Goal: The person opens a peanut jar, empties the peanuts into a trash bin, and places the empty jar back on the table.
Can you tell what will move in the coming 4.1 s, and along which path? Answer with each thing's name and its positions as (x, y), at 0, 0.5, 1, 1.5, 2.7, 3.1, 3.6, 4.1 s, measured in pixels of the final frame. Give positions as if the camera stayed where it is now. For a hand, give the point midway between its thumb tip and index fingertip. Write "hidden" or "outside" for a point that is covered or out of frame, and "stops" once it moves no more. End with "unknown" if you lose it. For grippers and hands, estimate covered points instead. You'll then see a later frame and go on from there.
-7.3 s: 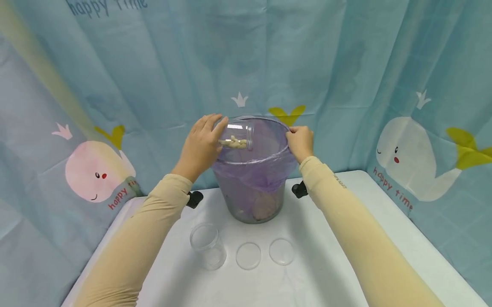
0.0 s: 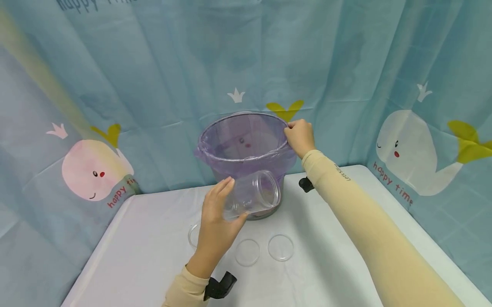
clear plastic jar: (252, 194) (266, 204) (276, 216) (287, 226) (270, 253) (265, 254) (265, 256) hidden
left hand: (235, 199) (255, 210) (272, 225) (287, 237) (266, 263) (263, 264) (261, 267) unknown

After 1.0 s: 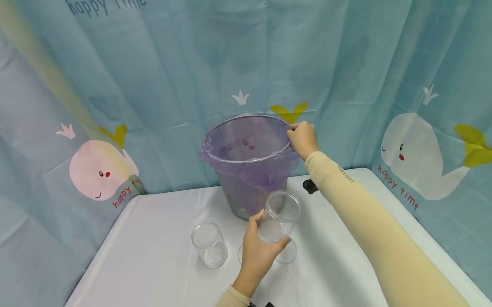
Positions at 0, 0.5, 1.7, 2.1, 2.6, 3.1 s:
clear plastic jar: (278, 218) (290, 228) (272, 255) (267, 256) (267, 258) hidden
left hand: (274, 227) (289, 239) (269, 265) (266, 266) (264, 269) unknown

